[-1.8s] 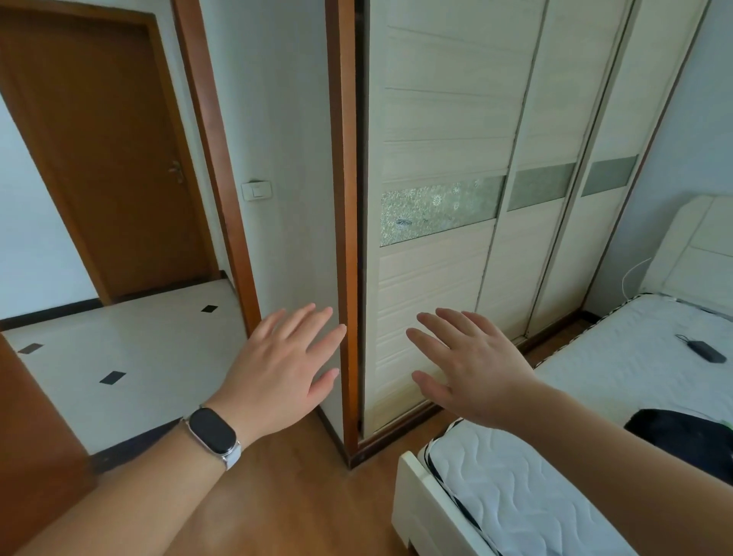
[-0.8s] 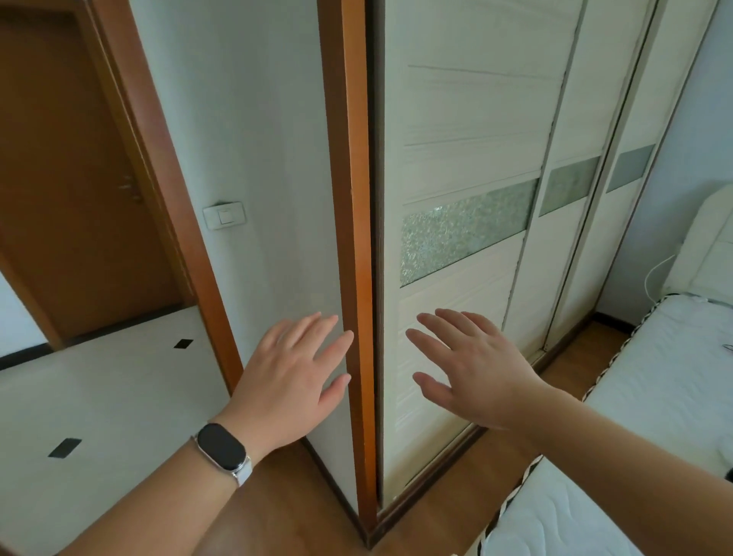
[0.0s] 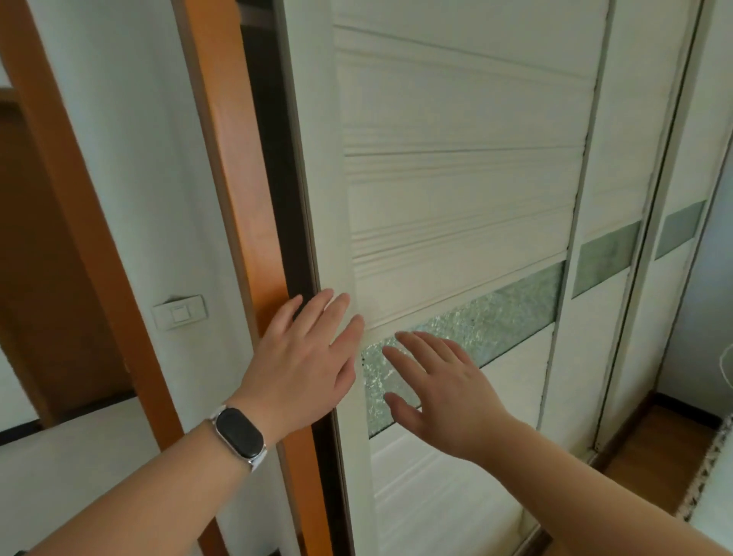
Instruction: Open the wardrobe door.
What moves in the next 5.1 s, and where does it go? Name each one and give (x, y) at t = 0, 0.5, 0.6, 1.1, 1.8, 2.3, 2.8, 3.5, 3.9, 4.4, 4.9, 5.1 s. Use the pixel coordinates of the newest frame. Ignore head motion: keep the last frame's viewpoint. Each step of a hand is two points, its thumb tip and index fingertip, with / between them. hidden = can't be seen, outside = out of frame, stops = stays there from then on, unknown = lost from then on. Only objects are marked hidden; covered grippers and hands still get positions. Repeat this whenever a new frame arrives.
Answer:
cream sliding wardrobe door: (464, 287) (460, 284) (460, 284) (460, 286) (487, 277) (519, 269) (543, 260) (557, 256) (564, 254) (579, 247) (591, 242) (596, 241)
left hand: (348, 355)/(350, 321) (346, 312)/(349, 270) (344, 313)/(348, 273) (358, 317)/(353, 277) (413, 287)/(411, 264) (461, 270)/(463, 249) (495, 261)/(496, 241) (512, 256)/(508, 245) (523, 255)/(519, 245) (548, 245)/(544, 237) (565, 239)/(561, 232) (569, 237)/(566, 230)
right hand: (389, 392)/(391, 349) (364, 300)/(376, 262) (363, 301)/(376, 263) (367, 292)/(377, 257) (428, 278)/(434, 244) (473, 262)/(478, 232) (504, 251)/(505, 228) (509, 251)/(513, 229) (517, 250)/(522, 228) (541, 241)/(545, 222) (557, 236)/(562, 217) (563, 234)/(567, 216)

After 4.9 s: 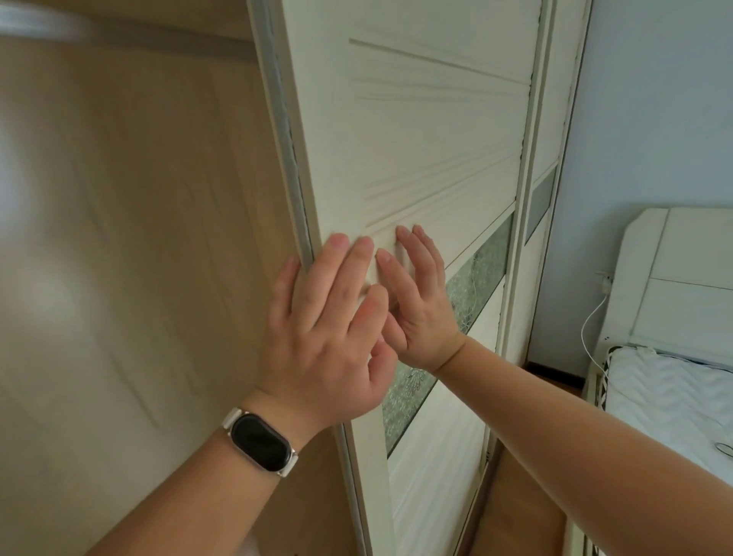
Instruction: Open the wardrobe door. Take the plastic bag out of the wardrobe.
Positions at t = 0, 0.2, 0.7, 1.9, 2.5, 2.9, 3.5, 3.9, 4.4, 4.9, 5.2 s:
cream sliding wardrobe door: (449, 252) (466, 242) (472, 235) hidden hidden hidden hidden hidden hidden hidden hidden
left hand: (377, 316)/(368, 293) (388, 304)/(382, 281) (389, 325)/(393, 295) outside outside outside outside outside outside outside outside
right hand: (370, 291)/(376, 244) (384, 283)/(388, 237) (398, 293)/(402, 245) outside outside outside outside outside outside outside outside

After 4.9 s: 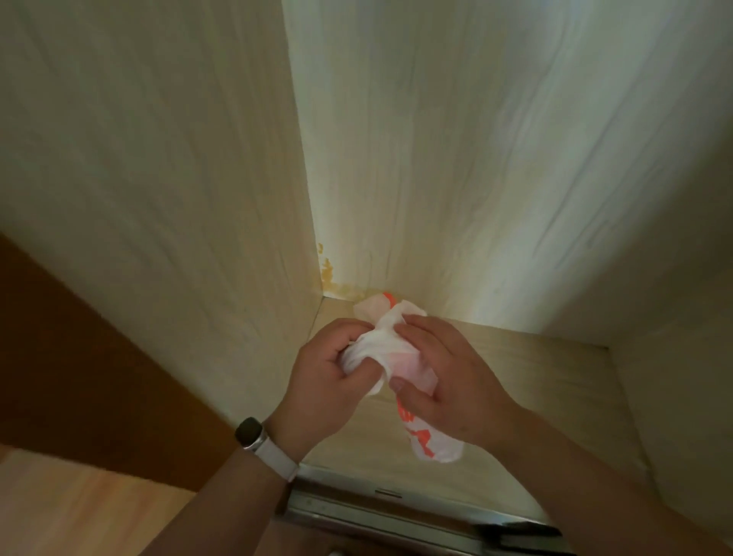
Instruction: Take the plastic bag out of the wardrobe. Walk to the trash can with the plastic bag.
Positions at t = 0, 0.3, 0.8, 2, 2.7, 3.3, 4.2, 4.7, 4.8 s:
left hand: (379, 359)/(384, 339) (353, 374)/(350, 347) (360, 530)/(324, 502) unknown
right hand: (391, 380)/(397, 324) (364, 386)/(362, 323) (340, 538)/(308, 453) unknown

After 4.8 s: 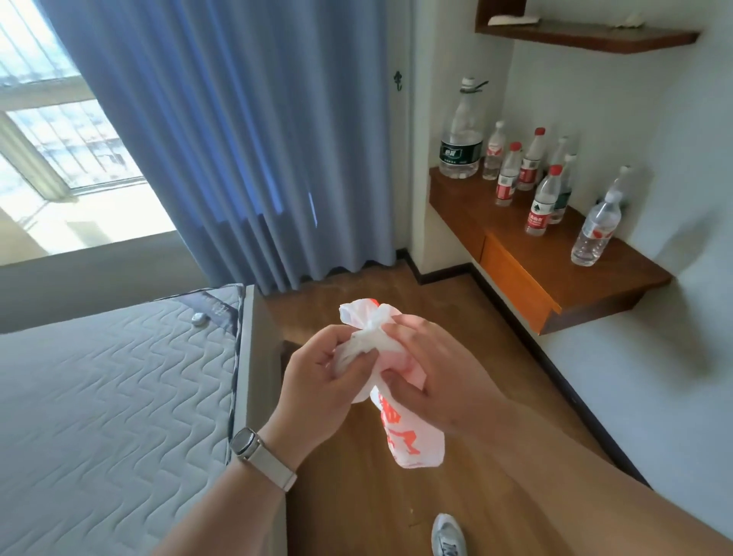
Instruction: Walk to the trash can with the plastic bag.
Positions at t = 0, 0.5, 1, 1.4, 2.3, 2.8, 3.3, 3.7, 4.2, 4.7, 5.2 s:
white plastic bag with red print: (387, 369) (394, 246) (335, 197) (294, 168) (286, 125) (235, 131) (165, 133) (130, 134) (115, 135) (63, 152) outside
left hand: (372, 353)/(370, 346) (380, 238)/(378, 228) (323, 191)/(321, 186) (284, 160)/(281, 155) (279, 117)/(277, 117) (227, 127)/(226, 126) (154, 126)/(152, 127) (120, 128)/(118, 131) (101, 126)/(97, 128) (50, 141)/(45, 145) outside
right hand: (379, 369)/(381, 324) (389, 248)/(386, 223) (333, 197)/(331, 184) (292, 166)/(292, 158) (285, 128)/(278, 123) (235, 133)/(228, 130) (165, 134)/(156, 132) (130, 134)/(120, 135) (106, 137)/(96, 137) (62, 156)/(50, 156) outside

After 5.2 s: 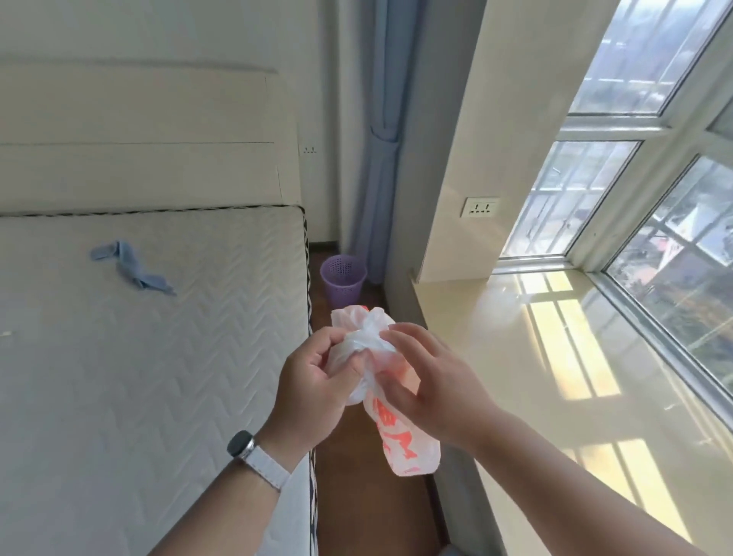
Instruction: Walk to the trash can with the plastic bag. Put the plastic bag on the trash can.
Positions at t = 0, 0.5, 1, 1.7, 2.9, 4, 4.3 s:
white plastic bag with red print: (381, 378) (365, 278) (392, 189) (369, 157) (336, 155) (339, 244) (343, 256)
left hand: (368, 351)/(365, 343) (356, 261)/(355, 256) (388, 173)/(384, 175) (363, 143)/(361, 147) (332, 148)/(331, 146) (339, 237)/(338, 237) (344, 250)/(343, 248)
right hand: (382, 376)/(382, 337) (364, 279)/(363, 257) (392, 193)/(390, 181) (372, 161)/(372, 153) (337, 156)/(337, 153) (340, 244)/(341, 241) (344, 255)/(344, 253)

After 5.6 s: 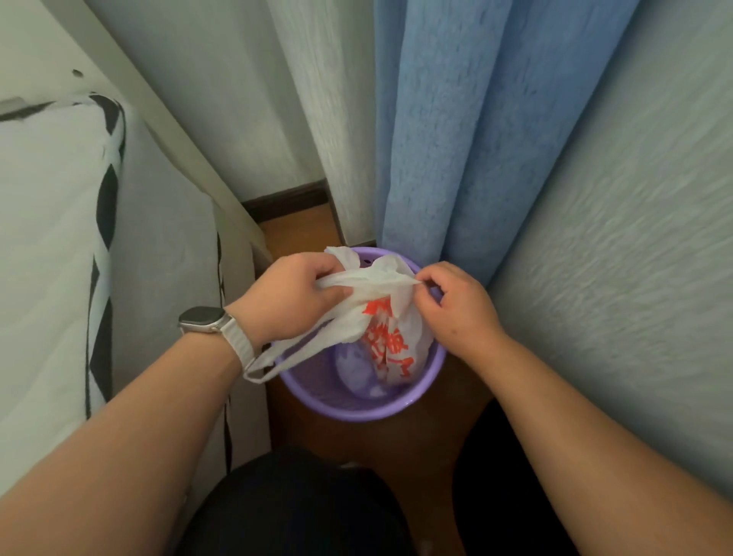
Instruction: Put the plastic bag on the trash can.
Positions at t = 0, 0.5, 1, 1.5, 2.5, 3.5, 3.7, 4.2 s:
white plastic bag with red print: (383, 312) (376, 328) (391, 319) (392, 312) (393, 314) (381, 326) (380, 333) (369, 337)
left hand: (350, 287)/(346, 294) (379, 298)/(380, 276) (385, 329)/(386, 304) (295, 291)/(308, 280) (312, 313)/(319, 321) (381, 388)/(386, 381) (367, 394)/(369, 398) (353, 337)/(344, 326)
right hand: (419, 285)/(416, 287) (385, 295)/(382, 294) (417, 271)/(421, 284) (472, 258)/(471, 270) (493, 261)/(485, 278) (370, 319)/(363, 322) (407, 309)/(399, 298) (413, 330)/(413, 298)

